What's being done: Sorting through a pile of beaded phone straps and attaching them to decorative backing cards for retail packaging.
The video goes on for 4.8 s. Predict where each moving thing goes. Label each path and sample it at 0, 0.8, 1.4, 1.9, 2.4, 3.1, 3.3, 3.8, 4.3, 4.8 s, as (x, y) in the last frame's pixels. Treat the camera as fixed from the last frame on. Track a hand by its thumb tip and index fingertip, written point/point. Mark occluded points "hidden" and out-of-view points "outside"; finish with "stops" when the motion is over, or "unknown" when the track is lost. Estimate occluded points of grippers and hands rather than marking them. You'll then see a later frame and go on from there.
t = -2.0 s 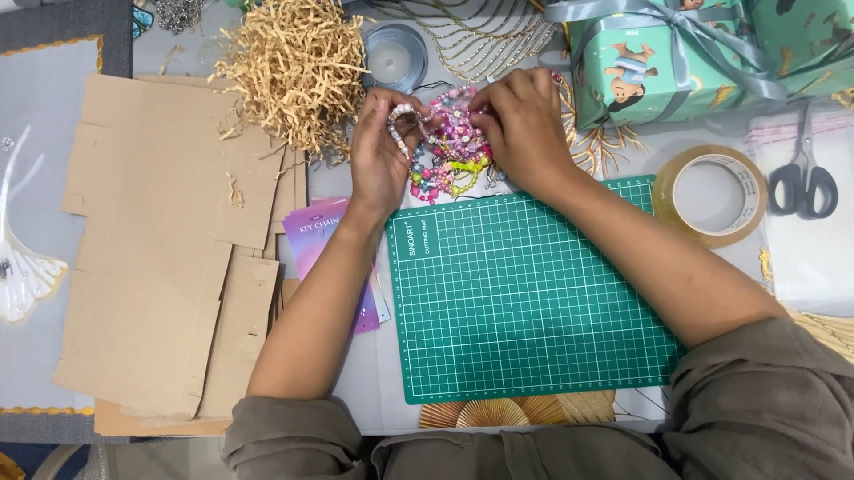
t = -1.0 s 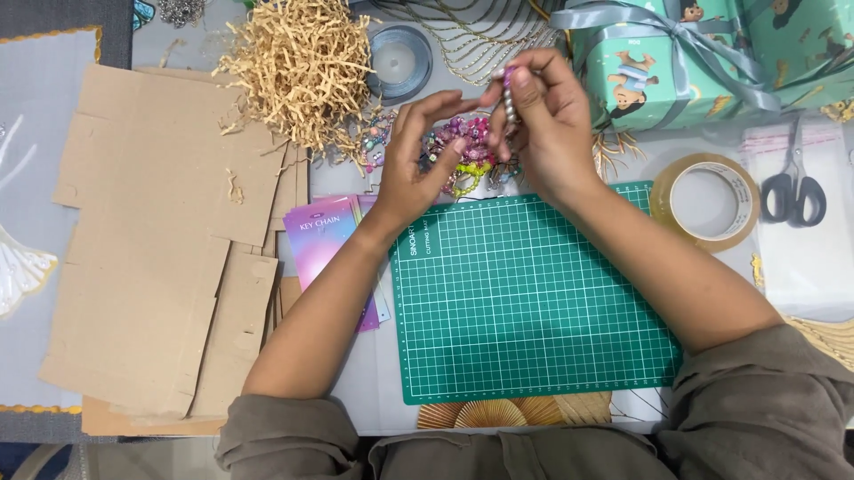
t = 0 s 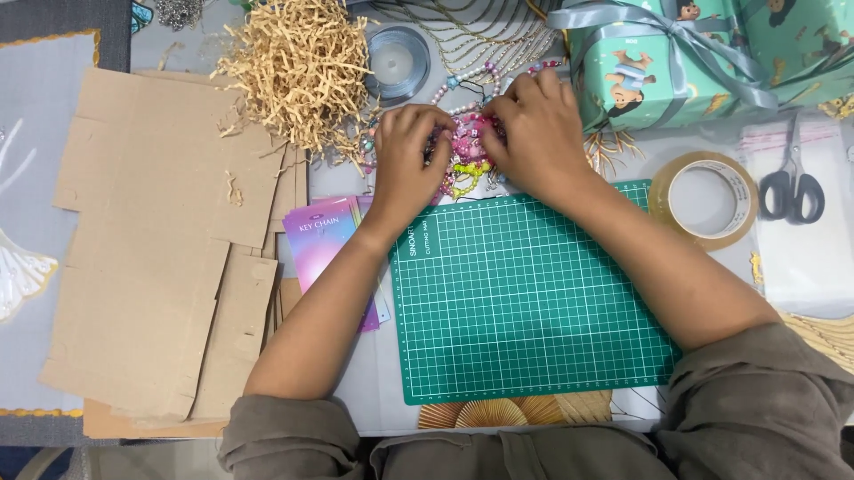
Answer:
light blue and white keychain: hidden (463, 150) (446, 117) stops
pink beaded strap: (470, 136) (470, 136) (470, 136) (468, 133) (479, 115) (515, 60) (529, 56) (507, 82) hidden hidden
left hand: (447, 134)/(454, 130) (482, 156)/(472, 120) (437, 123)/(440, 104) (455, 146)/(457, 126) (457, 136)/(460, 121) (424, 114)/(437, 107) (463, 136)/(457, 109) (477, 147)/(469, 110) (393, 108)/(412, 96) (392, 108)/(410, 98)
right hand: (482, 125)/(493, 108) (500, 74)/(490, 63) (485, 140)/(478, 132) (480, 160)/(483, 138) (489, 87)/(480, 100) (545, 29)/(531, 37) (563, 27)/(541, 30) (537, 50)/(514, 50) (446, 172)/(437, 139) (478, 114)/(477, 97)

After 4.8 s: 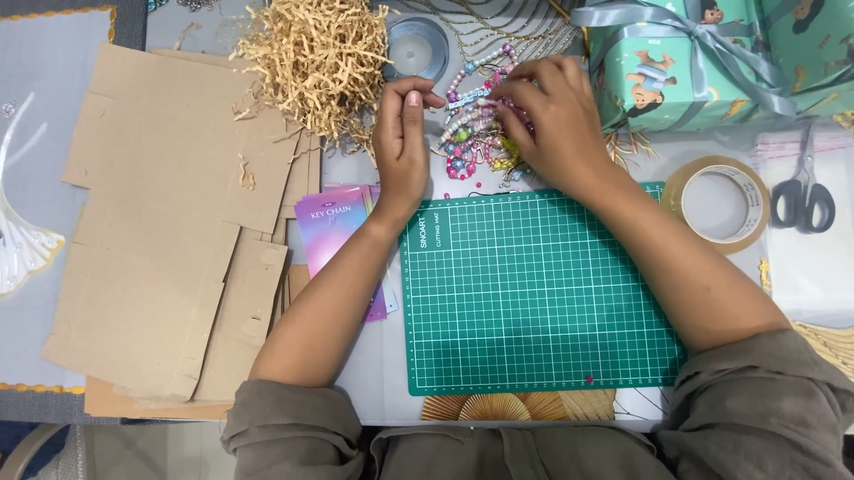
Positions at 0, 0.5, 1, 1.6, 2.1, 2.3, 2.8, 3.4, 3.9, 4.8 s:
white pearl strap with green bead: (467, 124) (475, 107) (488, 106) (481, 116) (519, 97) (508, 115) (485, 128) hidden hidden hidden
lime green beaded strap: (507, 153) (507, 153) (507, 153) (507, 153) (507, 153) (507, 153) (517, 133) (533, 120) (531, 111) (548, 147)
left hand: (414, 96)/(432, 87) (424, 94)/(438, 88) (466, 118)/(475, 95) (447, 123)/(454, 98) (437, 117)/(450, 92) (459, 134)/(477, 119) (445, 124)/(466, 120) (469, 128)/(486, 112) (433, 114)/(452, 90) (444, 108)/(454, 107)
right hand: (497, 108)/(497, 90) (502, 91)/(501, 91) (518, 82)/(517, 85) (503, 127)/(511, 114) (544, 59)/(541, 60) (539, 82)/(528, 49) (518, 110)/(525, 104) (547, 99)/(542, 92) (499, 108)/(500, 100) (516, 102)/(511, 96)

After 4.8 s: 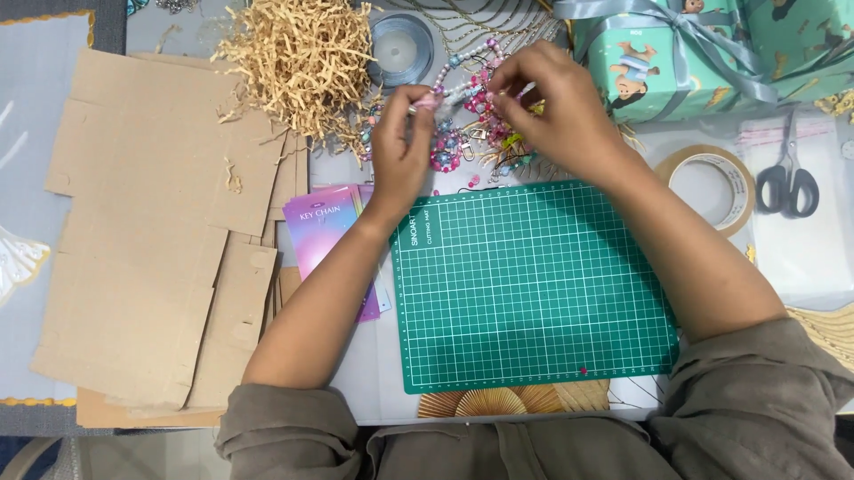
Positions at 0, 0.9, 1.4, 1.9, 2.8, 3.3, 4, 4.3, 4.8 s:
pink and purple beaded keychain: hidden hidden (492, 126) (478, 102) (514, 102) (512, 101) (484, 110) (462, 109) (437, 116)
left hand: (429, 105)/(439, 104) (426, 109)/(425, 81) (446, 124)/(460, 87) (444, 112)/(448, 104) (446, 114)/(448, 95) (482, 137)/(476, 108) (437, 95)/(443, 90) (414, 77)/(421, 76) (416, 82)/(425, 81)
right hand: (499, 97)/(494, 91) (475, 136)/(492, 129) (492, 77)/(489, 73) (475, 58)/(477, 57) (554, 71)/(540, 69) (539, 52)/(545, 56) (544, 77)/(539, 79) (507, 113)/(512, 114) (456, 70)/(451, 64)

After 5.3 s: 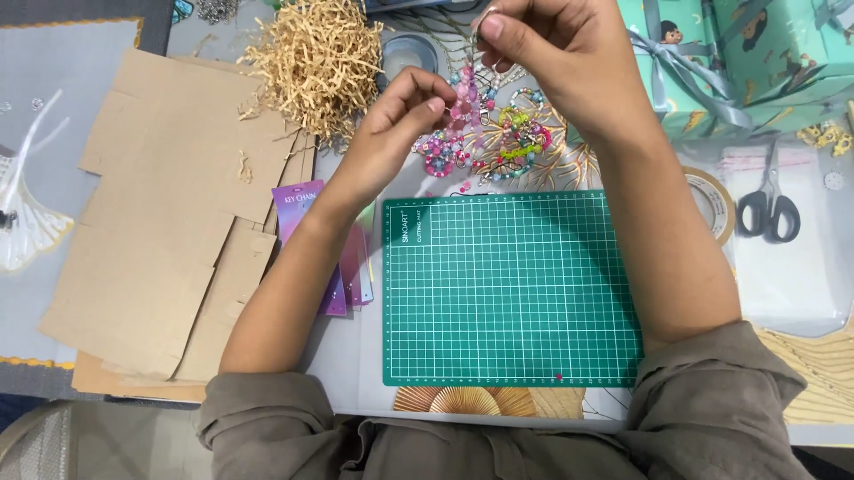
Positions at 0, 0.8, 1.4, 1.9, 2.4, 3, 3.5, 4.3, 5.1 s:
purple KEY CHAIN backing card: (296, 224) (296, 224) (316, 250) (416, 264) (463, 219) (466, 209) (461, 206) (466, 210) (476, 219)
pink and purple beaded keychain: (464, 96) (532, 99) (497, 116) (496, 154) (494, 206) (500, 210) (498, 211) (500, 212) (509, 215)
left hand: (439, 103)/(451, 100) (348, 224)/(346, 173) (291, 206)/(292, 190) (415, 195)/(404, 175) (446, 169)/(452, 157) (451, 174)/(453, 158) (452, 165)/(455, 153) (456, 169)/(463, 162) (461, 177)/(465, 175)
right hand: (486, 24)/(487, 33) (517, 3)/(524, 12) (474, 47)/(472, 36) (472, 103)/(473, 75) (470, 173)/(472, 156) (471, 169)/(472, 164) (469, 169)/(472, 167) (469, 169)/(468, 163) (471, 167)/(476, 165)

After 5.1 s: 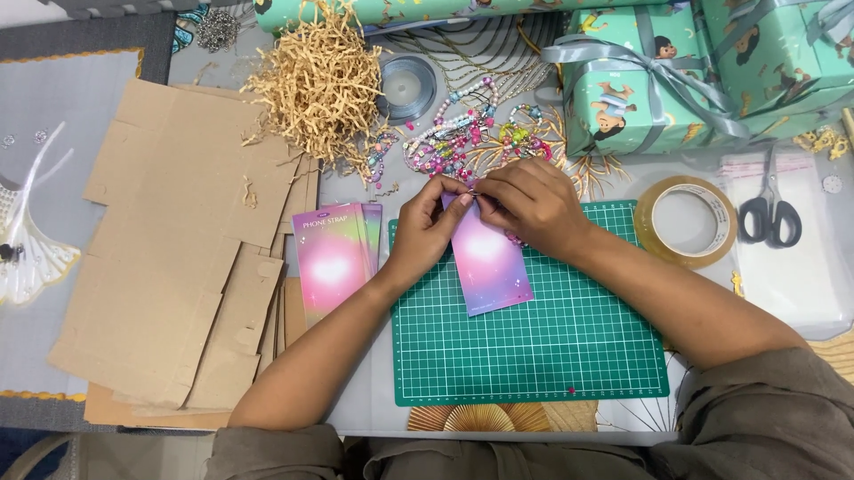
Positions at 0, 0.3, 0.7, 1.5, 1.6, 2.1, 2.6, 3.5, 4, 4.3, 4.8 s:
purple KEY CHAIN backing card: (484, 248) (480, 245) (486, 246) (472, 234) (473, 235) (474, 236) (480, 238) (476, 238) (475, 230) (476, 226) (487, 230)
pink and purple beaded keychain: (514, 236) (515, 237) (516, 237) (511, 232) (511, 233) (510, 233) (513, 235) (519, 229) (516, 230) (506, 224) (494, 200)
left hand: (464, 199)/(468, 196) (456, 189)/(465, 187) (459, 194)/(465, 193) (449, 187)/(435, 165) (451, 187)/(441, 167) (452, 182)/(457, 167) (460, 194)/(464, 187) (460, 195)/(465, 192) (451, 189)/(457, 177) (454, 192)/(429, 159) (460, 202)/(450, 169)
right hand: (474, 190)/(479, 188) (470, 196)/(474, 196) (473, 191)/(472, 191) (475, 187)/(474, 183) (471, 188)/(471, 183) (471, 189)/(472, 185) (473, 190)/(474, 187) (475, 189)/(471, 187) (469, 198)/(471, 182) (466, 198)/(471, 168) (474, 198)/(477, 187)

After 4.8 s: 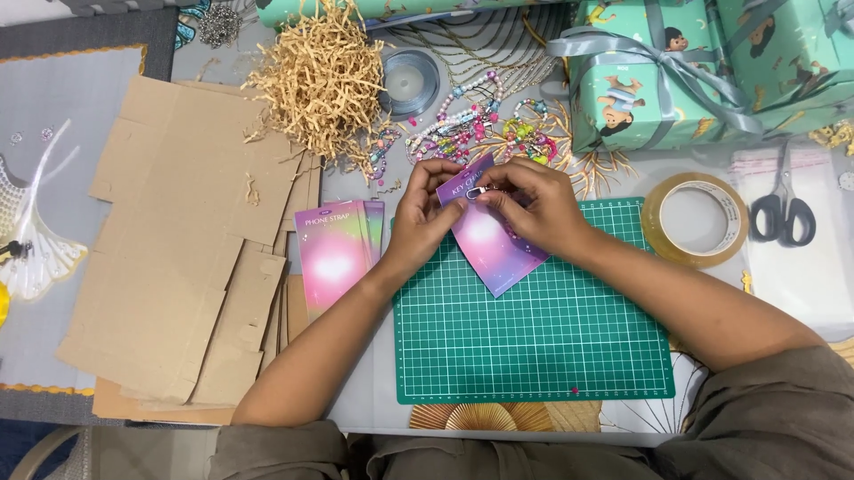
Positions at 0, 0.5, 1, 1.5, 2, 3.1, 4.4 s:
purple KEY CHAIN backing card: (490, 228) (491, 228) (482, 224) (483, 223) (484, 222) (497, 245) (504, 242)
pink and purple beaded keychain: (496, 197) (492, 195) (488, 193) (479, 194) hidden hidden hidden
left hand: (463, 200)/(452, 166) (464, 197)/(458, 173) (459, 189)/(451, 175) (462, 189)/(454, 175) (455, 189)/(455, 175) (464, 189)/(469, 190) (464, 202)/(456, 172)

